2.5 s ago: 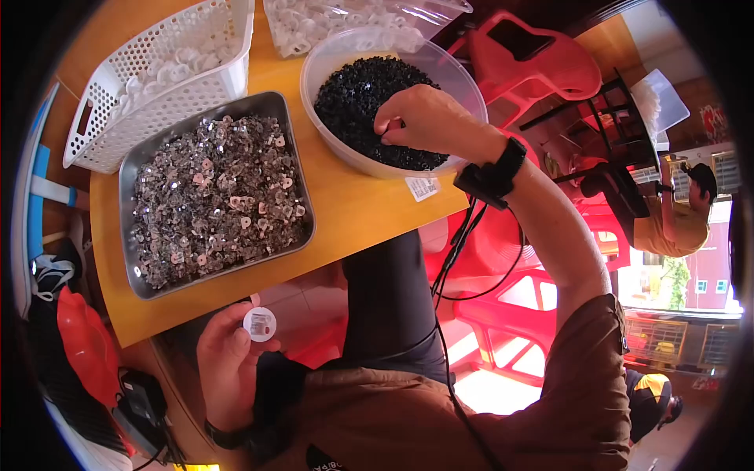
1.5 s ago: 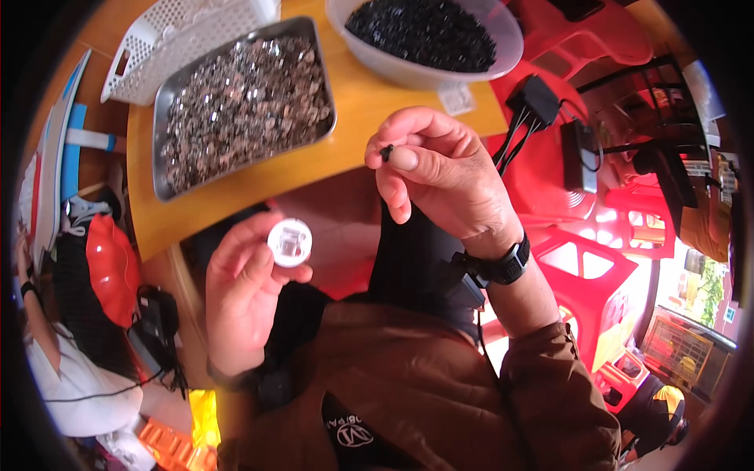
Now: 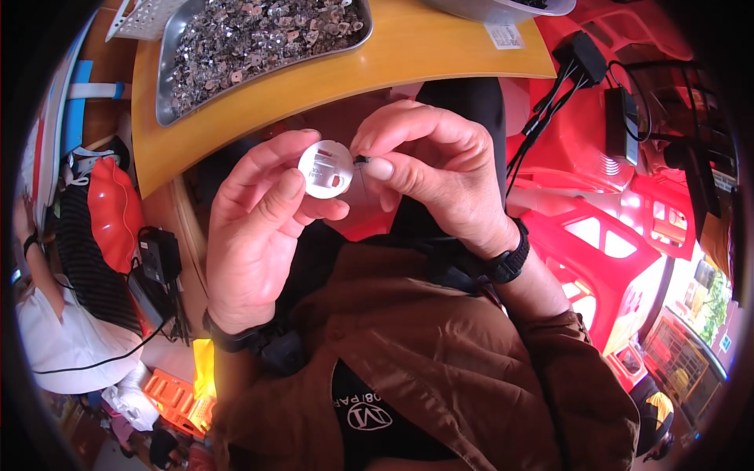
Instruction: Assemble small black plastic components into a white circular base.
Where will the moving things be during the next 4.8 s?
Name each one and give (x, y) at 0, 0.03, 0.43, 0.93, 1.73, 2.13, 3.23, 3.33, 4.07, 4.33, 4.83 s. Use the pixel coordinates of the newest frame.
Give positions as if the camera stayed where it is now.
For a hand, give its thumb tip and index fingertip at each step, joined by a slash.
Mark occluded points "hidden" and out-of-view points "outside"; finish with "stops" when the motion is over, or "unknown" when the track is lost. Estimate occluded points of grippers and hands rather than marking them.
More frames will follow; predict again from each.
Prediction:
white circular plastic base: (326, 170) (328, 170) (330, 172) (332, 174) (342, 179) (348, 184) (346, 178) stops
small black plastic component: (360, 159) (362, 157) (359, 160) (359, 161) (354, 167) (352, 172) (360, 164) (369, 162) (366, 170) (367, 167) (369, 164)
right hand: (378, 159)/(366, 142) (376, 159)/(366, 144) (372, 168)/(370, 150) (372, 172)/(373, 156) (374, 176)/(375, 159) (370, 179)/(371, 166) (376, 173)/(373, 159) (381, 174)/(378, 160) (381, 171)/(389, 154) (381, 168)/(382, 151) (375, 182)/(373, 156)

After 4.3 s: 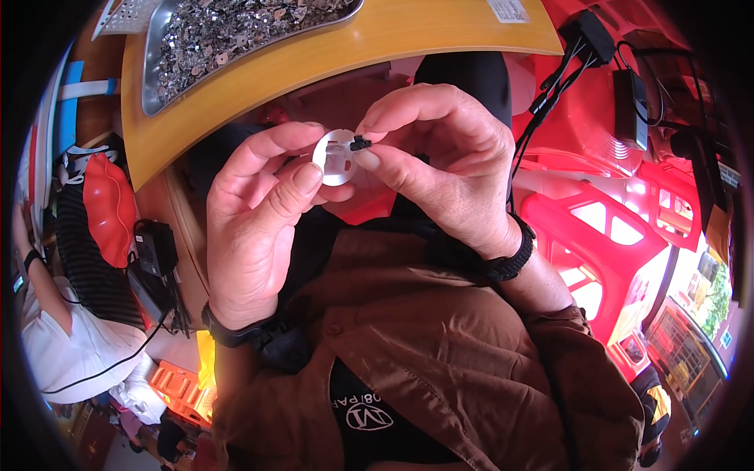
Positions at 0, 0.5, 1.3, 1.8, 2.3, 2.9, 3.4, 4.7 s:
white circular plastic base: (336, 158) (335, 156) (337, 159) (340, 186) (343, 190) (354, 213) (339, 171) (343, 177)
small black plastic component: (359, 144) (362, 140) (358, 145) (345, 163) (338, 172) (347, 201) (353, 167) (347, 151)
left hand: (305, 169)/(312, 126) (304, 167)/(314, 128) (306, 165)/(319, 126) (324, 173)/(333, 153) (309, 173)/(329, 160) (321, 196)/(346, 191) (313, 166)/(338, 147) (316, 173)/(335, 144)
right hand: (375, 145)/(376, 126) (369, 160)/(366, 132) (363, 165)/(360, 133) (353, 167)/(350, 142) (371, 139)/(346, 130) (365, 196)/(353, 178) (367, 163)/(367, 150) (366, 154)/(373, 145)

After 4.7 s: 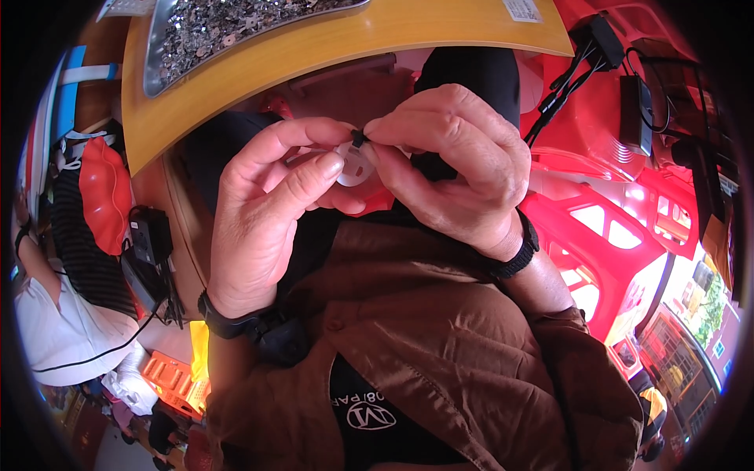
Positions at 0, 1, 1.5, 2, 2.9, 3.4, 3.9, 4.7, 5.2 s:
white circular plastic base: (352, 165) (337, 169) (338, 148) (342, 152) (343, 152) (339, 151) (343, 151) (347, 155) (340, 147)
small black plastic component: (358, 138) (341, 145) (351, 134) (347, 139) (345, 140) (338, 141) (345, 136) (350, 139) (374, 132)
left hand: (325, 158)/(345, 130) (325, 153)/(330, 135) (292, 140)/(325, 116) (306, 148)/(328, 116) (313, 155)/(329, 120) (315, 151)/(328, 118) (317, 152)/(328, 121) (321, 149)/(329, 118) (313, 143)/(321, 117)
right hand: (377, 142)/(386, 132) (361, 148)/(361, 134) (374, 139)/(375, 128) (372, 147)/(372, 133) (372, 145)/(372, 137) (366, 150)/(370, 140) (377, 134)/(371, 133) (373, 147)/(378, 137) (388, 143)/(394, 127)

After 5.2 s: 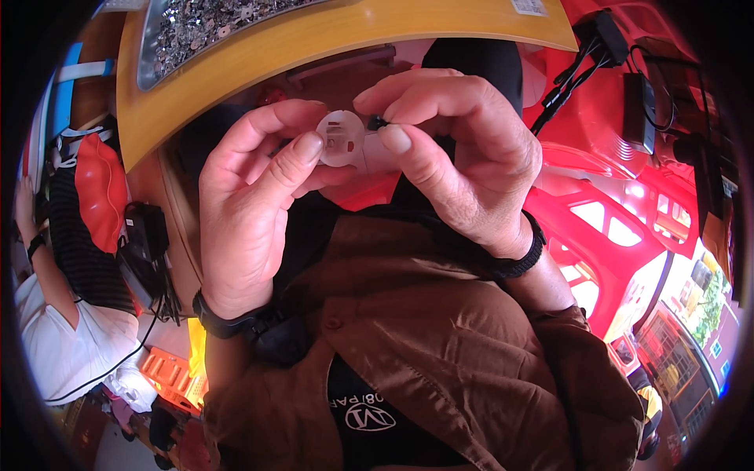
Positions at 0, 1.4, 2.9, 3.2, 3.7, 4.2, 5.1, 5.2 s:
white circular plastic base: (339, 139) (349, 142) (351, 169) (351, 168) (341, 150) (344, 139) (351, 167) (349, 170)
small black plastic component: (376, 122) (375, 123) (347, 145) (344, 141) (350, 140) stops
left hand: (311, 135)/(320, 107) (317, 140)/(327, 115) (325, 144)/(346, 131) (322, 139)/(344, 135) (307, 136)/(334, 119) (316, 153)/(330, 103) (324, 141)/(342, 121) (323, 141)/(341, 124)
right hand: (390, 135)/(396, 118) (388, 126)/(405, 100) (372, 142)/(372, 129) (363, 145)/(365, 121) (368, 145)/(373, 124) (384, 141)/(383, 126) (377, 136)/(381, 124) (378, 136)/(379, 124)

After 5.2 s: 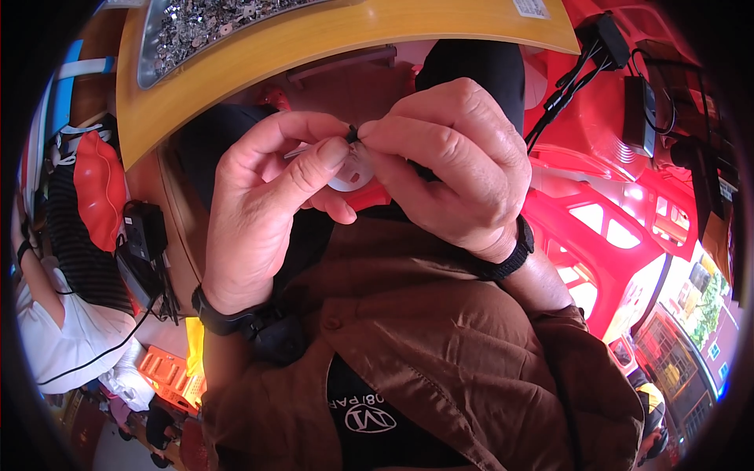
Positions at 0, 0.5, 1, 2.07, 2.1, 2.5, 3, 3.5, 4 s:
white circular plastic base: (351, 171) (342, 167) (339, 168) (346, 151) (346, 151) (348, 144) (349, 145) (349, 157) (347, 151)
right hand: (381, 136)/(383, 125) (368, 132)/(370, 115) (370, 141)/(367, 134) (382, 143)/(384, 129) (382, 143)/(384, 130) (376, 143)/(378, 129) (376, 146)/(378, 129) (381, 138)/(387, 124) (375, 144)/(380, 135)

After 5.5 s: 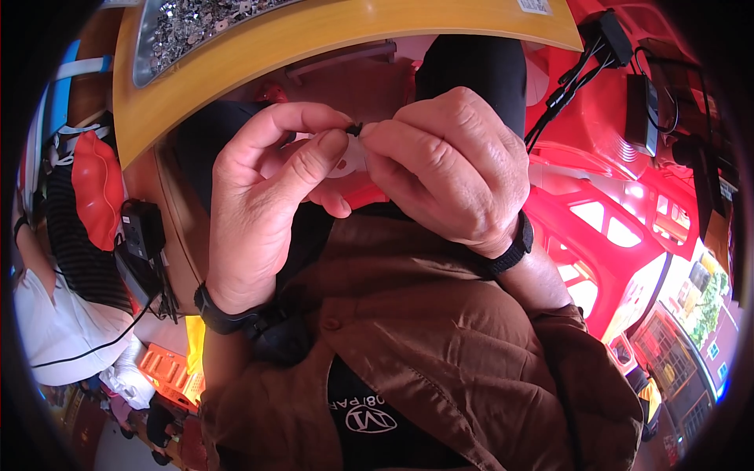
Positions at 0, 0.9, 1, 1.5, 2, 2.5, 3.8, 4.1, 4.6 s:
white circular plastic base: (344, 159) (337, 145) (341, 145) (340, 138) (344, 141) (342, 142) (350, 152) (349, 163) (343, 161)
left hand: (335, 141)/(344, 120) (331, 130)/(330, 116) (329, 130)/(337, 109) (305, 124)/(317, 86) (320, 128)/(322, 97) (319, 134)/(319, 109) (319, 128)/(341, 112) (323, 128)/(345, 118) (326, 136)/(332, 121)
right hand: (385, 139)/(392, 130) (363, 133)/(368, 115) (365, 131)/(370, 114) (372, 130)/(373, 115) (369, 137)/(375, 123) (370, 135)/(371, 121) (381, 129)/(388, 118) (381, 133)/(375, 120) (366, 132)/(361, 110)

